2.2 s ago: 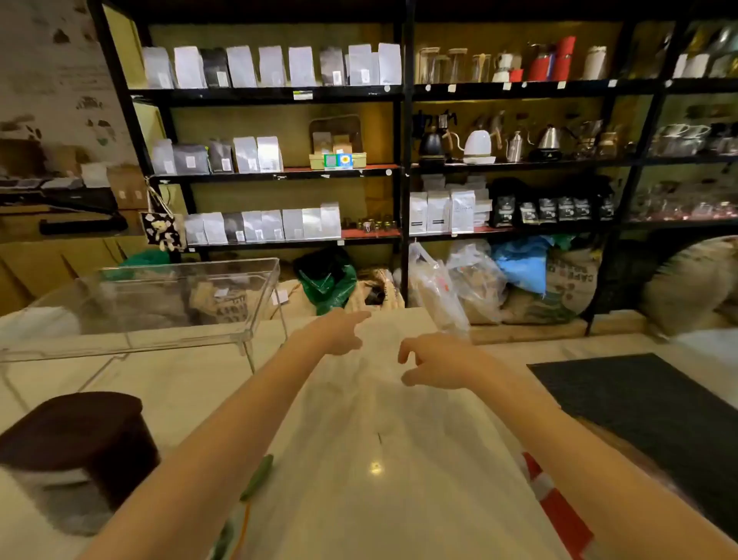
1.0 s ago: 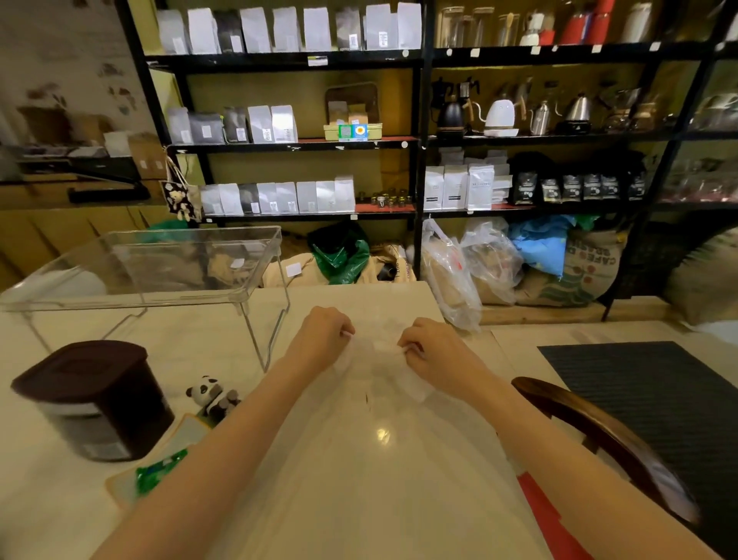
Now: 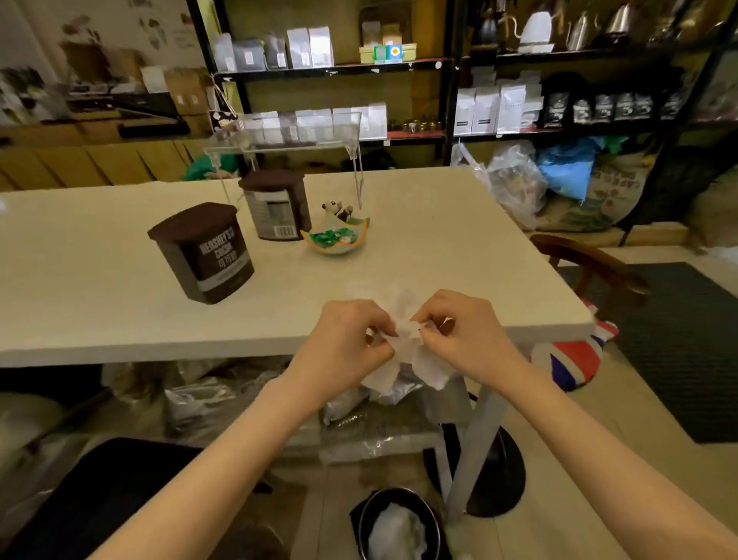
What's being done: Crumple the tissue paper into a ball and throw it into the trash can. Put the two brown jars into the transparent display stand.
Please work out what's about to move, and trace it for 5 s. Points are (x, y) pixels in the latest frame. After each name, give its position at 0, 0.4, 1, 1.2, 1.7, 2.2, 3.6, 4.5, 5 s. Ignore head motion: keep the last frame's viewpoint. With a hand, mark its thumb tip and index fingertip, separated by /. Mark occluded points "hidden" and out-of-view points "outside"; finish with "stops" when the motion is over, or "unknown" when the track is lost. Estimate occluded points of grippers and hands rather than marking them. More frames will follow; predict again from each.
white tissue paper: (404, 350) (408, 458) (400, 521) (396, 534) (394, 537) (384, 533) hidden hidden hidden
brown cocoa jar: (205, 252) (205, 252) hidden hidden hidden hidden (203, 246) (209, 222) (204, 87)
left hand: (384, 342)/(394, 337) (397, 455)/(399, 450) (379, 523)/(388, 512) (378, 535)/(386, 528) (385, 550)/(387, 524) (376, 506)/(377, 488) (207, 236)/(181, 180) (208, 222)/(169, 185) (202, 83)/(169, 49)
right hand: (424, 326)/(411, 326) (423, 450)/(413, 446) (420, 529)/(416, 522) (410, 543)/(409, 534) (414, 541)/(412, 528) (386, 488)/(381, 471) (234, 224)/(235, 204) (232, 210)/(225, 192) (226, 60)/(217, 62)

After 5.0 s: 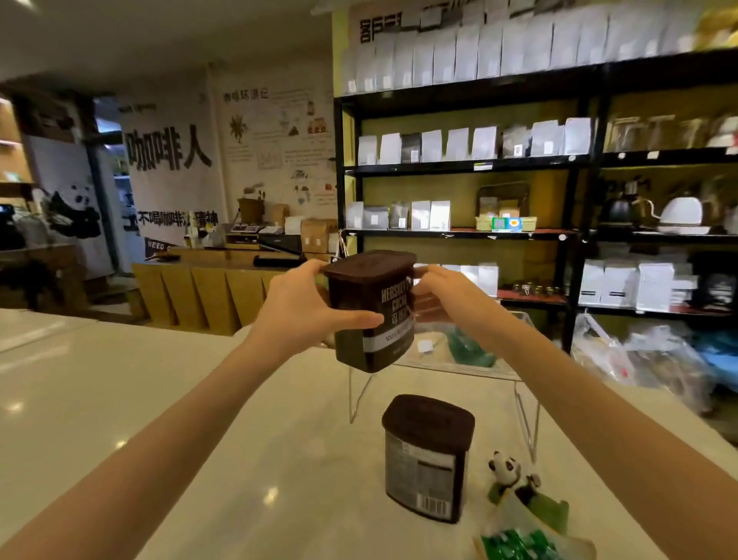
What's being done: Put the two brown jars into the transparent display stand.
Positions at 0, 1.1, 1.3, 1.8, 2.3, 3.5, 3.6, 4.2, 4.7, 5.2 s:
brown cocoa jar: (372, 311) (386, 300) (387, 300) (389, 298) (383, 294) stops
brown cocoa jar: (427, 457) (427, 457) (427, 457) (427, 457) (427, 457) (426, 422) (422, 393) (420, 308) (423, 310) (427, 302)
left hand: (379, 316)/(346, 270) (398, 295)/(367, 274) (398, 293)/(367, 274) (400, 301)/(371, 267) (395, 330)/(391, 315) (411, 438)/(414, 379) (407, 400)/(409, 354) (429, 305)/(395, 282) (436, 313)/(408, 295) (425, 300)/(414, 291)
right hand: (408, 285)/(394, 283) (401, 269)/(400, 275) (403, 267)/(400, 275) (411, 275)/(405, 292) (457, 377)/(455, 369) (448, 430)/(454, 361) (447, 397)/(450, 332) (442, 292)/(437, 277) (446, 277)/(437, 283) (450, 271)/(436, 281)

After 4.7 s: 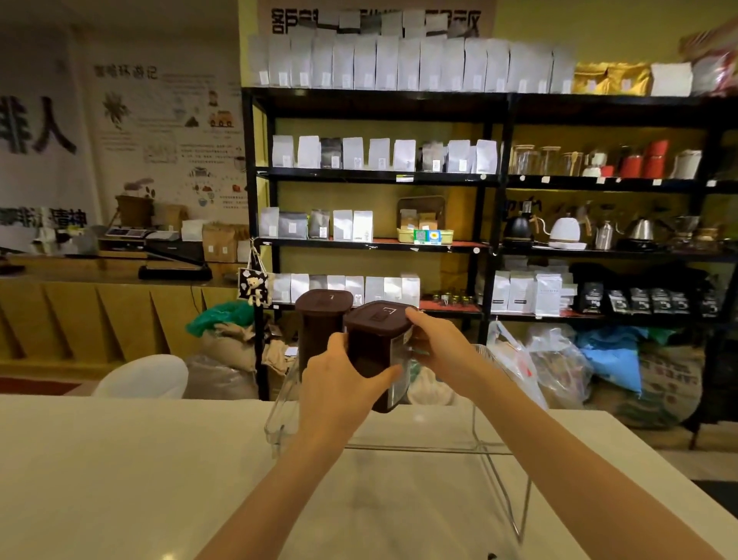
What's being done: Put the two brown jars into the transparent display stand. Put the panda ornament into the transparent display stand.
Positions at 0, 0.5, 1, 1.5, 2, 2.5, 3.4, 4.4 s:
brown cocoa jar: (378, 354) (379, 341) stops
panda ornament on green base: outside outside outside outside outside outside (552, 542) (468, 338)
left hand: (402, 365)/(361, 338) (381, 343)/(365, 329) (377, 335)/(363, 328) (383, 347)/(366, 329) (517, 506)/(517, 456) outside/(533, 552) (547, 545)/(565, 487) (458, 335)/(460, 313)
right hand: (406, 311)/(392, 318) (407, 300)/(387, 313) (410, 300)/(391, 313) (478, 383)/(463, 375) outside outside outside/(598, 541) (497, 346)/(482, 333)

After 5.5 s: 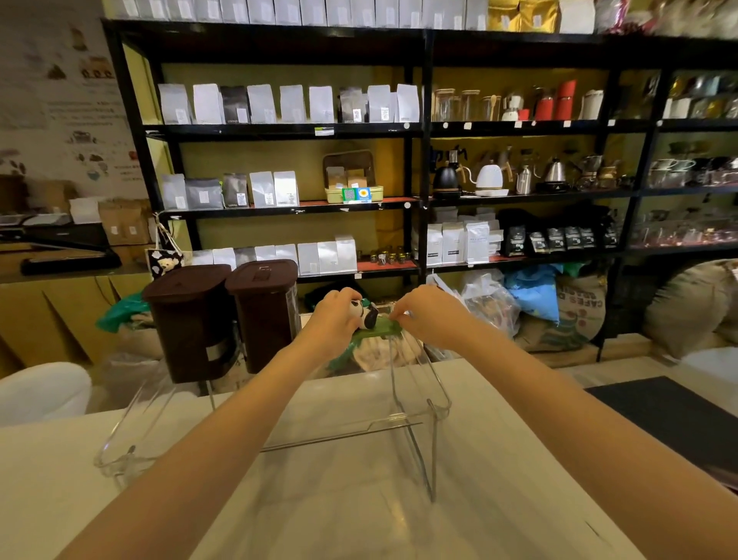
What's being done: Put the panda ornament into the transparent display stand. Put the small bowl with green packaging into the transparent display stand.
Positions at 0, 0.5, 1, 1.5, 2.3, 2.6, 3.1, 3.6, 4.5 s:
small bowl with green packets: outside outside outside outside outside outside (397, 424) (369, 357) (375, 344)
left hand: (357, 317)/(360, 295) (376, 320)/(367, 291) (417, 387)/(411, 333) outside outside outside/(415, 537) (375, 452)/(373, 360) (366, 391)/(370, 338) (369, 369)/(370, 325)
right hand: (395, 315)/(387, 318) (400, 334)/(395, 327) (495, 521)/(479, 434) outside outside outside (446, 444)/(431, 348) (398, 357)/(390, 329) (395, 321)/(394, 311)

